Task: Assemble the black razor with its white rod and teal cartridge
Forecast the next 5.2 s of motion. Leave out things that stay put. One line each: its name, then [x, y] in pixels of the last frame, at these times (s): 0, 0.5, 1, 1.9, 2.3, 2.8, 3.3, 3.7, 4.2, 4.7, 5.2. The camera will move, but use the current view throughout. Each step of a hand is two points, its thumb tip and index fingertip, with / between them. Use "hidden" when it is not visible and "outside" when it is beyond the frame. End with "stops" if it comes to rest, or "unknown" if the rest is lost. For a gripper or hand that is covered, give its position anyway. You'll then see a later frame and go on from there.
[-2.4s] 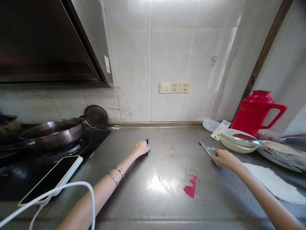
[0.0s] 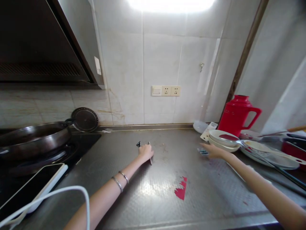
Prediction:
teal razor cartridge pack: [203, 151] [202, 152] [194, 146] [158, 153] [155, 149] stops
left hand: [151, 151]/[149, 151] [151, 148]/[148, 150] [147, 144]/[145, 142] [158, 159]/[156, 148] [156, 153]/[154, 145] [156, 154]/[154, 147] [151, 147]/[146, 139] [126, 147]/[121, 143] [123, 146]/[119, 143] stops

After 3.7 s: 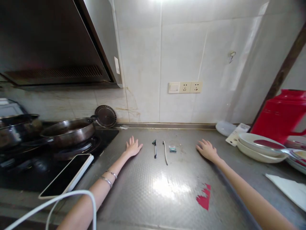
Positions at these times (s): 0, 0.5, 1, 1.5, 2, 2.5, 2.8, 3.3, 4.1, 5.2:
black razor handle: [155, 149] [155, 149] [155, 149] [155, 149] [155, 149] [157, 144] [157, 144] [158, 143] [160, 131] [159, 136]
small black razor head: [154, 142] [154, 142] [154, 142] [154, 142] [154, 142] [154, 142] [154, 141] [156, 141] [160, 127] [171, 129]
left hand: [142, 144]/[137, 140] [140, 142]/[136, 140] [138, 144]/[137, 141] [139, 143]/[137, 141] [151, 142]/[149, 145] [159, 151]/[153, 152] [159, 151]/[154, 152] [156, 149]/[154, 151] [160, 138]/[160, 143] [137, 134]/[141, 138]
right hand: [197, 146]/[198, 143] [199, 147]/[198, 145] [198, 147]/[198, 145] [198, 147]/[198, 145] [199, 147]/[198, 145] [199, 147]/[198, 145] [199, 147]/[198, 145] [199, 147]/[198, 145] [164, 129]/[159, 133] [157, 132]/[156, 134]

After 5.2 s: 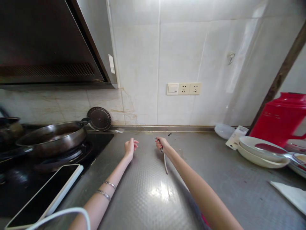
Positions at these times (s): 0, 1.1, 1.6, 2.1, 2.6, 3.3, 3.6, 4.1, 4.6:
black razor handle: [159, 143] [163, 136] [153, 131] [155, 131] [156, 132] [154, 132] [157, 133] [162, 137] [163, 140]
white toothbrush-like rod: [165, 162] [165, 162] [165, 162] [165, 160] [165, 160] [170, 145] [187, 125] [186, 129] [182, 133]
left hand: [133, 139]/[138, 143] [168, 140]/[168, 135] [159, 132]/[157, 133] [160, 133]/[158, 134] [160, 134]/[159, 135] [159, 136]/[158, 135] [162, 137]/[161, 135] [165, 141]/[167, 142] [165, 143]/[168, 144]
right hand: [156, 136]/[154, 138] [162, 131]/[161, 130] [166, 142]/[165, 138] [164, 151]/[163, 147] [164, 152]/[162, 148] [169, 139]/[167, 137] [182, 121]/[177, 117] [187, 133]/[177, 128] [181, 136]/[174, 133]

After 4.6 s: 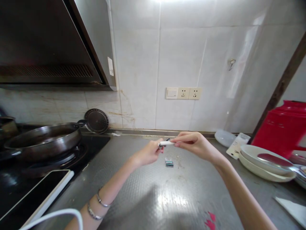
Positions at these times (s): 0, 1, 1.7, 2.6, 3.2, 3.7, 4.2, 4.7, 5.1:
white toothbrush-like rod: [177, 143] [177, 144] [184, 142] [188, 145] [183, 142] [182, 142] [180, 145] stops

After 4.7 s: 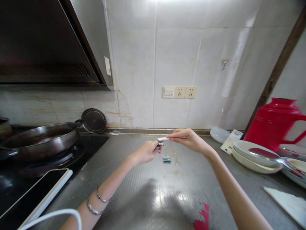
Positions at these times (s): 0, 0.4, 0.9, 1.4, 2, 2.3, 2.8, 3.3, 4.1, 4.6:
white toothbrush-like rod: [174, 138] [174, 139] [176, 138] [175, 142] [178, 139] [177, 139] [179, 138] [176, 138] [177, 140] [180, 132]
right hand: [172, 140]/[166, 137] [172, 141]/[166, 138] [173, 140]/[167, 137] [174, 144]/[167, 141] [175, 142]/[168, 139] [175, 143]/[169, 140] [176, 141]/[170, 138] [174, 140]/[167, 137] [174, 142]/[167, 140] [178, 134]/[172, 131]

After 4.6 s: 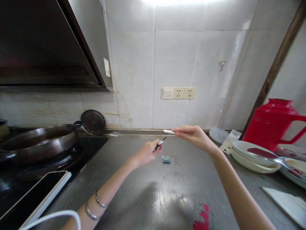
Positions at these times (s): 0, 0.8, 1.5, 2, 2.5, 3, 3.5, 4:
black razor handle: [158, 146] [153, 141] [154, 144] stops
white toothbrush-like rod: [179, 133] [170, 148] [165, 156] [161, 158] [163, 154] [159, 154] [164, 147] [162, 148]
left hand: [160, 151]/[162, 151] [158, 144]/[156, 142] [158, 147]/[157, 145] stops
right hand: [177, 134]/[171, 132] [166, 135]/[163, 130] [162, 143]/[162, 135] [160, 144]/[163, 136] [160, 147]/[163, 136] [158, 151]/[159, 138] [162, 147]/[163, 134] [160, 150]/[160, 136]

